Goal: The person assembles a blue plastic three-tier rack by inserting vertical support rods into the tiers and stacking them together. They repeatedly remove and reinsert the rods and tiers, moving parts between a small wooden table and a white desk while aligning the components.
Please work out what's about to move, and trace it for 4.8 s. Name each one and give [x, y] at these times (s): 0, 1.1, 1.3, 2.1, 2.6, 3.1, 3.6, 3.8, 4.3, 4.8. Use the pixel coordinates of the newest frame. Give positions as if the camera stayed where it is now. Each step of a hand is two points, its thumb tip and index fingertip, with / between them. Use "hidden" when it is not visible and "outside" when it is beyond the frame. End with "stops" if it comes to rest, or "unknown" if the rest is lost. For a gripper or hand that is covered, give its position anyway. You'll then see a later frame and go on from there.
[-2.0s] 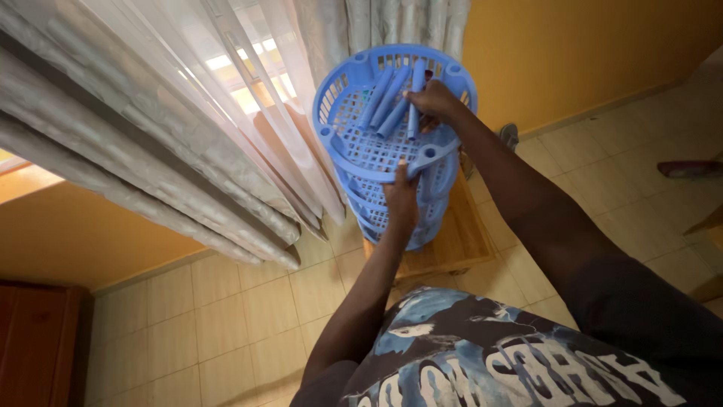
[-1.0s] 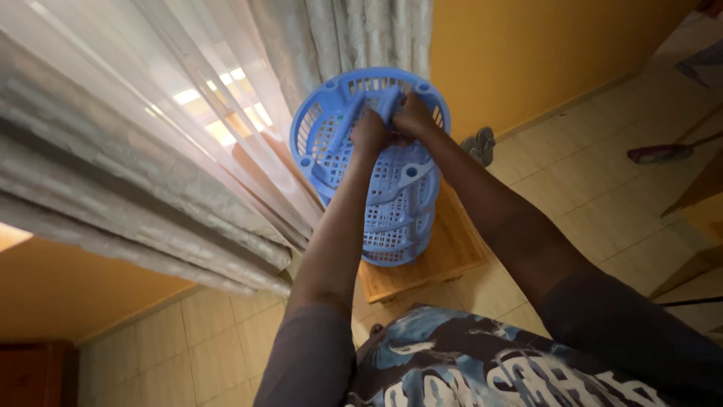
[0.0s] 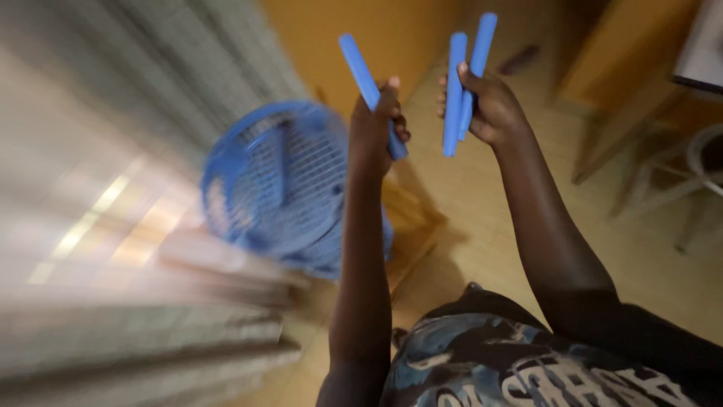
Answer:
pair of blue plastic rods: [465, 85] outside outside outside stops
blue plastic rod: [373, 96] outside outside outside stops
blue plastic rod: [282, 164] [282, 164] [282, 164] [282, 164] [282, 164] [282, 164] [282, 164] [282, 164] [279, 232] [423, 145]
left hand: [393, 86]/[392, 91] outside outside [698, 94]/[690, 88] [520, 110]/[514, 101] [334, 284]/[331, 273] [268, 296]/[266, 285] [248, 271]/[243, 261] [281, 250]/[274, 241] [402, 186]/[396, 174]
right hand: [464, 64]/[450, 71] outside outside outside [555, 101]/[548, 98] [379, 239]/[373, 240] [337, 257]/[332, 253] [321, 245]/[316, 240] [313, 218]/[308, 209] [415, 132]/[408, 132]

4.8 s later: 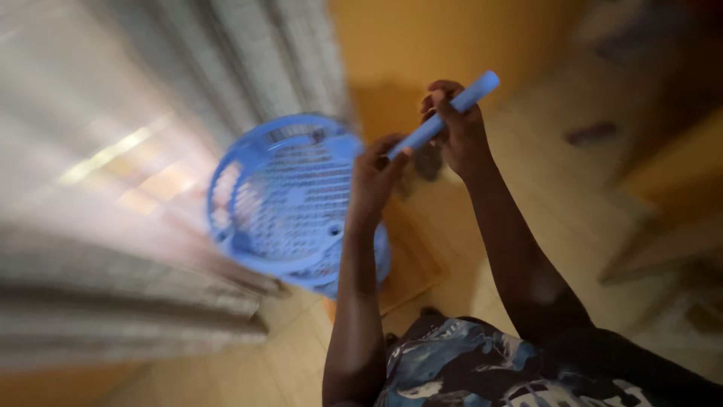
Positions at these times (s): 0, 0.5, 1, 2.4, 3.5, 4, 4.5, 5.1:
blue plastic rod: [442, 118] [629, 173] outside hidden hidden hidden hidden hidden
round blue basket tier: [290, 194] [290, 194] [290, 194] [290, 194] [284, 180] [313, 176] [332, 167] [311, 154]
blue plastic tiered rack: [333, 269] [333, 269] [333, 269] [333, 269] [348, 270] [368, 276] [383, 274] [368, 249]
left hand: [405, 151]/[403, 139] [582, 153]/[572, 149] [716, 185]/[710, 187] [302, 205]/[304, 201] [310, 194]/[313, 187] [317, 190]/[333, 191] [318, 191]/[337, 187] [301, 194]/[310, 188]
right hand: [437, 95]/[431, 95] [661, 191]/[661, 196] outside [369, 177]/[364, 175] [310, 191]/[298, 180] [317, 185]/[315, 176] [319, 179]/[322, 169] [387, 137]/[386, 137]

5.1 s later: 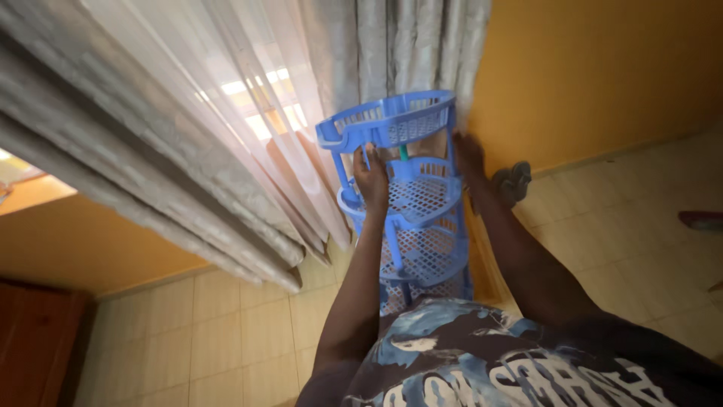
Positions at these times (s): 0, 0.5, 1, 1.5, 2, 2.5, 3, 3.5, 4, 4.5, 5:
round blue basket tier: [386, 121] [399, 114] [354, 128] [346, 129] [346, 127] [378, 119] [384, 129] [383, 118] [362, 123] [346, 127] [345, 127]
blue plastic tiered rack: [411, 230] [419, 234] [403, 234] [392, 244] [388, 244] [395, 241] [404, 245] [406, 232] [394, 234] [383, 237] [383, 244]
green plastic rod: [403, 153] [443, 143] [417, 132] [417, 132] [417, 132] [417, 132] [417, 132] [448, 141] [412, 149] [387, 163] [378, 176]
left hand: [369, 147]/[377, 148] [346, 136]/[355, 141] [395, 145]/[380, 143] [365, 145]/[378, 150] [361, 141]/[377, 149] [383, 158]/[394, 161] [377, 157]/[388, 157] [340, 154]/[360, 155] [302, 151]/[315, 155] [390, 128]/[385, 116] [376, 126]/[373, 114]
right hand: [456, 134]/[455, 137] [450, 140]/[445, 156] [385, 171]/[386, 169] [381, 169]/[383, 169] [357, 126]/[360, 115] [371, 108]/[378, 101] [377, 137]/[387, 110] [446, 141]/[439, 153] [408, 149]/[405, 158] [375, 162]/[378, 155] [370, 170]/[372, 168]

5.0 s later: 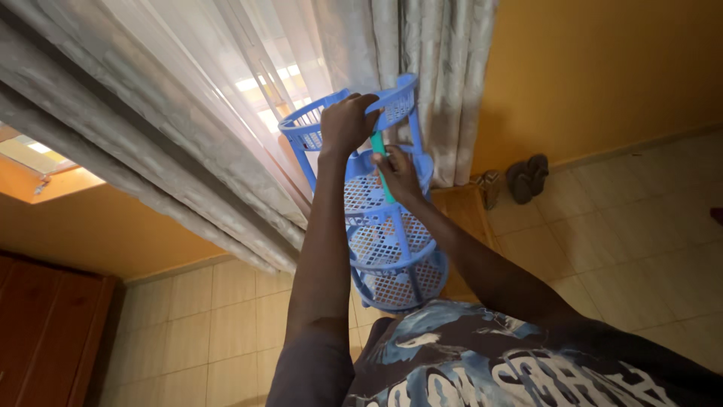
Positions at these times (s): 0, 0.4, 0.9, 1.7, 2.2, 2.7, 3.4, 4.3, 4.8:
round blue basket tier: [349, 114] [358, 118] [351, 108] [365, 93] [576, 120] outside outside outside outside
blue plastic tiered rack: [390, 234] [390, 238] [383, 241] [389, 212] [390, 201] stops
green plastic rod: [383, 166] [393, 191] stops
left hand: [380, 113]/[378, 100] [386, 129]/[382, 116] [357, 121]/[347, 109] [379, 158]/[375, 141] [520, 198]/[534, 187] [705, 218]/[686, 194] outside outside outside
right hand: [376, 158]/[377, 156] [400, 163]/[397, 169] [381, 252]/[385, 230] [403, 240]/[402, 208] outside/[646, 158] outside outside outside outside

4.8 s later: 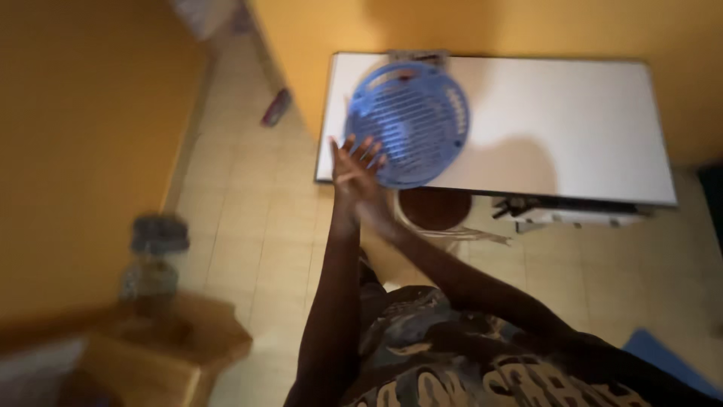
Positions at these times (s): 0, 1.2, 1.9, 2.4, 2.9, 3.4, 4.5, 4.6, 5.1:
left hand: [339, 149]/[356, 140] outside outside outside outside outside outside outside outside
right hand: [347, 177]/[353, 150] outside outside outside outside outside outside outside outside

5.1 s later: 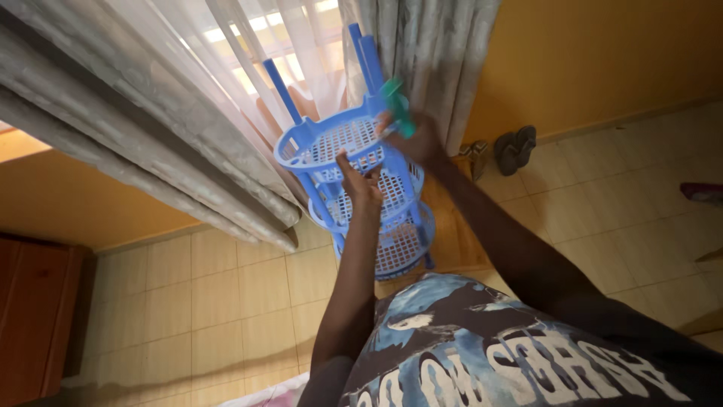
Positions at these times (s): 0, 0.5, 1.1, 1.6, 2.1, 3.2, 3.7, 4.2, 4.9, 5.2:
green plastic rod: [399, 109] [384, 78] [386, 78] [391, 80] [409, 60] [347, 117] stops
blue plastic rod: [375, 74] [366, 74] [375, 81] [376, 82] [391, 98] [370, 81] [381, 82] [377, 73] [373, 99] [349, 111]
left hand: [339, 151]/[351, 145] [322, 143]/[344, 135] [351, 132]/[352, 143] [358, 136]/[353, 139] [360, 145]/[360, 152] [352, 132]/[355, 144] [355, 134]/[354, 139] [355, 133]/[360, 139] [350, 141]/[353, 141] [333, 147]/[341, 149]
right hand: [381, 137]/[384, 125] [364, 73]/[361, 78] [362, 64]/[366, 78] [374, 66]/[377, 89] [387, 62]/[368, 64] [352, 71]/[361, 98] [354, 68]/[362, 90] [352, 76]/[361, 99] [367, 92]/[373, 94] [406, 132]/[398, 117]

